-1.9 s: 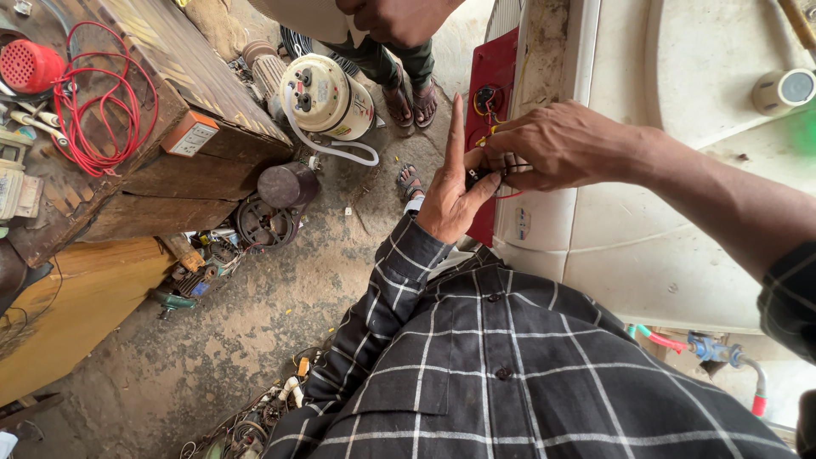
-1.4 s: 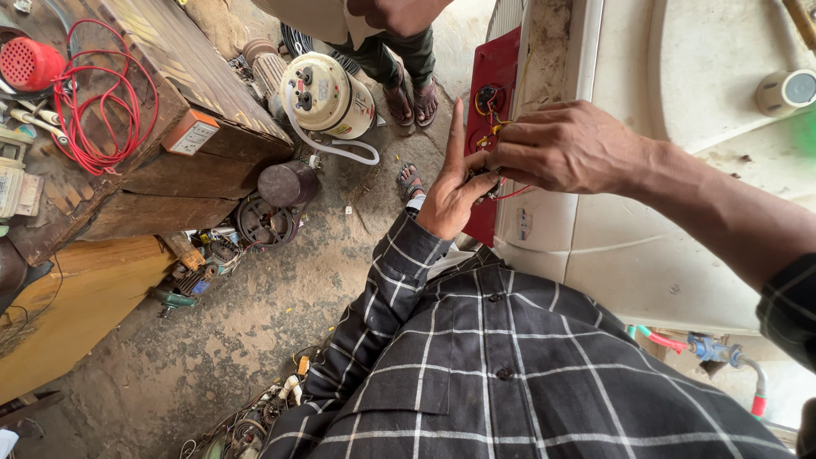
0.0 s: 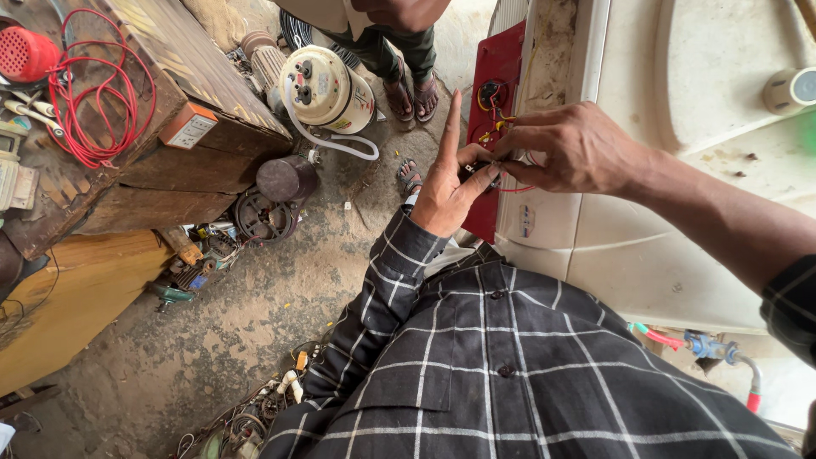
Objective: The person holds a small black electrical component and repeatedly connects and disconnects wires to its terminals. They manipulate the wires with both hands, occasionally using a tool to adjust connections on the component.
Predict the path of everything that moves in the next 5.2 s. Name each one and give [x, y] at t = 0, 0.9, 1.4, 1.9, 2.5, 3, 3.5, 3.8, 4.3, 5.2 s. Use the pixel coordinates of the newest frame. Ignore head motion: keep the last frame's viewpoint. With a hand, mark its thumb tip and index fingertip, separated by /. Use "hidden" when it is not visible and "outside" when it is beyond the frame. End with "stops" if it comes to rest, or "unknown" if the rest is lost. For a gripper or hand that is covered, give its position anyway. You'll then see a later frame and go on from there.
left hand: [502, 171]/[452, 93] [509, 175]/[459, 90] [505, 164]/[499, 112] [498, 162]/[487, 128] [501, 166]/[445, 91] [496, 157]/[485, 120] [499, 173]/[436, 91] [497, 178]/[452, 94] [501, 179]/[449, 90] [501, 171]/[445, 99]
right hand: [504, 169]/[501, 156] [513, 176]/[498, 153] [513, 158]/[513, 157] [505, 144]/[503, 154] [505, 166]/[499, 145] [505, 151]/[507, 147] [502, 157]/[498, 144] [516, 160]/[498, 154] [517, 172]/[489, 154] [502, 164]/[511, 157]

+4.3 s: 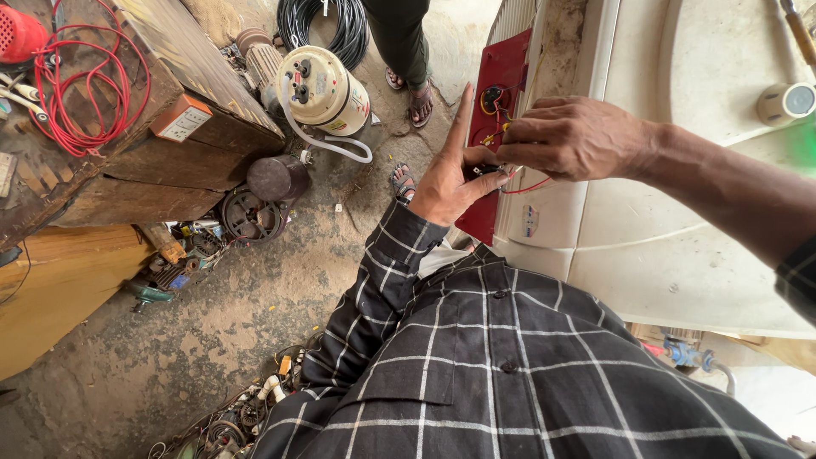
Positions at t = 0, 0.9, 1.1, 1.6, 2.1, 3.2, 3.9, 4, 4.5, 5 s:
small black rotary switch: [483, 172] [486, 167] [490, 169] [479, 165] [488, 166] [500, 156] [505, 146] [500, 145] [470, 164] [465, 170]
bunch of red, yellow and black wires: [522, 180] [524, 175] [523, 171] [519, 166] [523, 178] [528, 146] [534, 140] [534, 140] [534, 140] [522, 125]
left hand: [507, 178]/[460, 89] [508, 170]/[463, 94] [510, 171]/[473, 92] [508, 171]/[443, 83] [510, 177]/[460, 81] [513, 177]/[450, 87] [502, 176]/[445, 90] [500, 174]/[443, 89] [488, 191]/[440, 117] [478, 193]/[491, 178]
right hand: [522, 172]/[495, 154] [507, 164]/[514, 159] [505, 157]/[507, 160] [514, 160]/[512, 146] [521, 159]/[504, 149] [508, 149]/[514, 140] [589, 112]/[587, 107] [616, 121]/[615, 117] [604, 162]/[602, 152] [572, 129]/[573, 131]

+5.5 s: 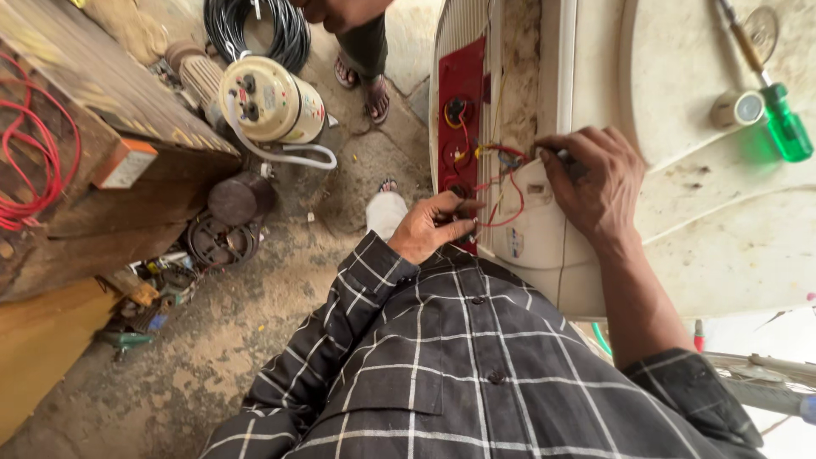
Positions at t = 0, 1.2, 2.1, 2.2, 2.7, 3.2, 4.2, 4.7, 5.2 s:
small black rotary switch: [456, 214] [457, 182] [458, 180] [458, 180] [458, 180] [458, 180] [458, 180] [465, 170] [454, 160]
red plastic control panel: [459, 148] [459, 148] [439, 157] [434, 157] [432, 151] [436, 153] [429, 129] [437, 132] [439, 125]
bunch of red, yellow and black wires: [505, 170] [482, 165] [481, 167] [481, 166] [482, 165] [477, 189] [484, 174] [483, 178] [476, 175]
left hand: [472, 225]/[472, 217] [459, 167]/[447, 120] [434, 162]/[430, 125] [433, 163]/[429, 126] [439, 165]/[419, 121] [449, 165]/[410, 109] [467, 198]/[468, 170] [458, 211]/[463, 189] [460, 193]/[440, 156]
right hand: [542, 153]/[544, 149] [491, 147]/[492, 140] [496, 152]/[488, 124] [497, 154]/[486, 122] [486, 141]/[482, 118] [438, 160]/[434, 148] [455, 120]/[453, 112] [463, 158]/[452, 132] [470, 141]/[446, 121]

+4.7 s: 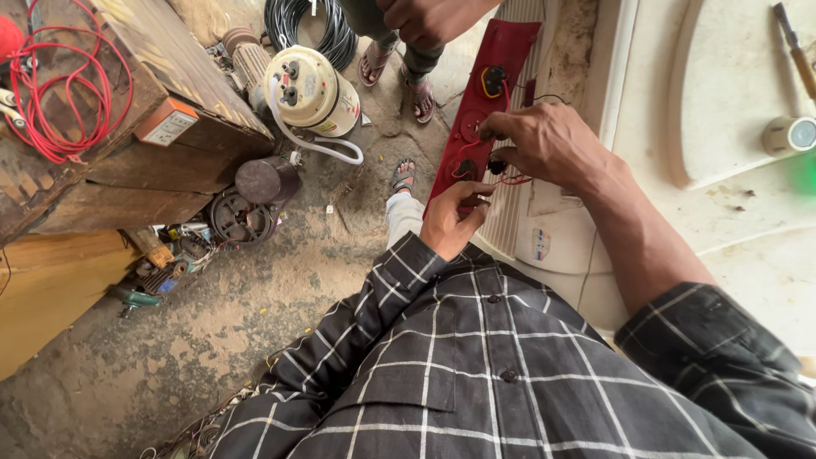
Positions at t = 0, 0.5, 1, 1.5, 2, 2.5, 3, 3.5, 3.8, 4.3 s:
small black rotary switch: [497, 164] [488, 153] [494, 131] [492, 124] [495, 135] [493, 127] [489, 129] [488, 127] [491, 146] [492, 134]
red plastic control panel: [474, 125] [477, 120] [486, 90] [480, 95] [481, 100] [479, 97] [471, 94] [475, 97] [495, 112] [495, 112]
bunch of red, yellow and black wires: [515, 173] [512, 169] [525, 152] [524, 151] [527, 159] [526, 153] [521, 151] [521, 153] [528, 164] [525, 161]
left hand: [482, 209]/[490, 189] [487, 193]/[472, 153] [487, 181]/[465, 142] [485, 183]/[472, 142] [486, 182]/[444, 119] [494, 170]/[447, 106] [487, 172]/[446, 108] [481, 167]/[445, 107] [493, 171]/[450, 107] [486, 152]/[448, 92]
right hand: [497, 155]/[489, 128] [506, 140]/[485, 117] [518, 127]/[517, 99] [526, 117]/[516, 96] [531, 121]/[520, 100] [537, 117]/[526, 93] [524, 126]/[518, 100] [517, 119]/[508, 96] [521, 120]/[505, 104] [522, 104]/[504, 97]

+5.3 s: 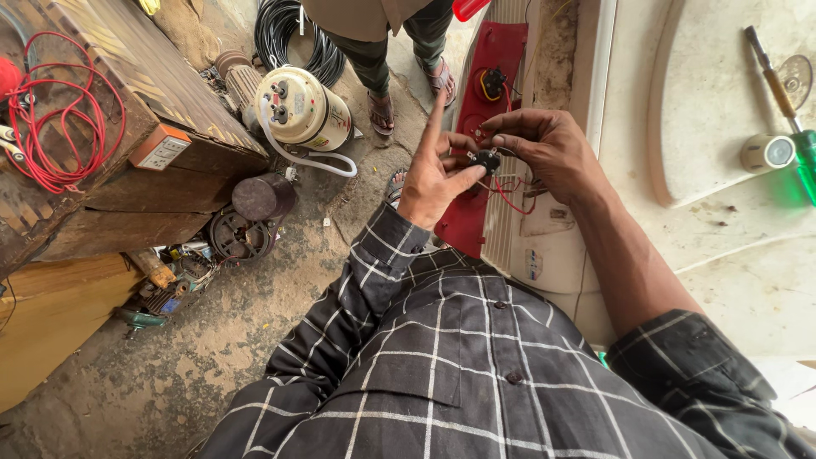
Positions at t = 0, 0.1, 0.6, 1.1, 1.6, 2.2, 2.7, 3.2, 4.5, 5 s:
small black rotary switch: [486, 162] [488, 160] [487, 163] [494, 171] [492, 170] [496, 174] [499, 175] [494, 174] [485, 176] [481, 177]
left hand: [478, 174]/[439, 95] [482, 169]/[442, 102] [484, 174]/[446, 103] [487, 176]/[446, 95] [485, 176]/[446, 96] [492, 181]/[447, 98] [499, 185]/[450, 104] [493, 179]/[448, 105] [470, 176]/[461, 124] [463, 175]/[464, 129]
right hand: [496, 138]/[487, 126] [498, 136]/[488, 126] [499, 132]/[486, 126] [491, 141]/[493, 132] [491, 148]/[491, 140] [496, 148]/[498, 141] [504, 151]/[504, 143] [499, 153]/[499, 144] [488, 154]/[490, 144] [483, 158]/[485, 148]

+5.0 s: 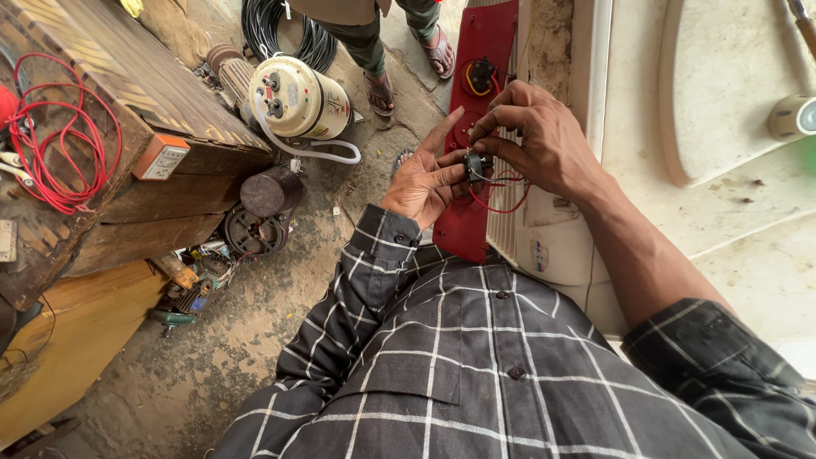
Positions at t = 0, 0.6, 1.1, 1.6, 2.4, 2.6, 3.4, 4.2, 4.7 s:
left hand: [459, 165]/[458, 113] [462, 167]/[453, 109] [461, 166]/[460, 111] [463, 166]/[445, 107] [464, 167]/[436, 107] [466, 168]/[439, 107] [492, 171]/[455, 101] [485, 165]/[443, 91] [479, 165]/[443, 96]
right hand: [477, 146]/[479, 134] [480, 148]/[482, 136] [479, 147]/[481, 135] [477, 144]/[477, 136] [477, 143]/[475, 137] [478, 146]/[476, 138] [492, 150]/[496, 142] [493, 143]/[491, 142] [491, 152]/[480, 139]

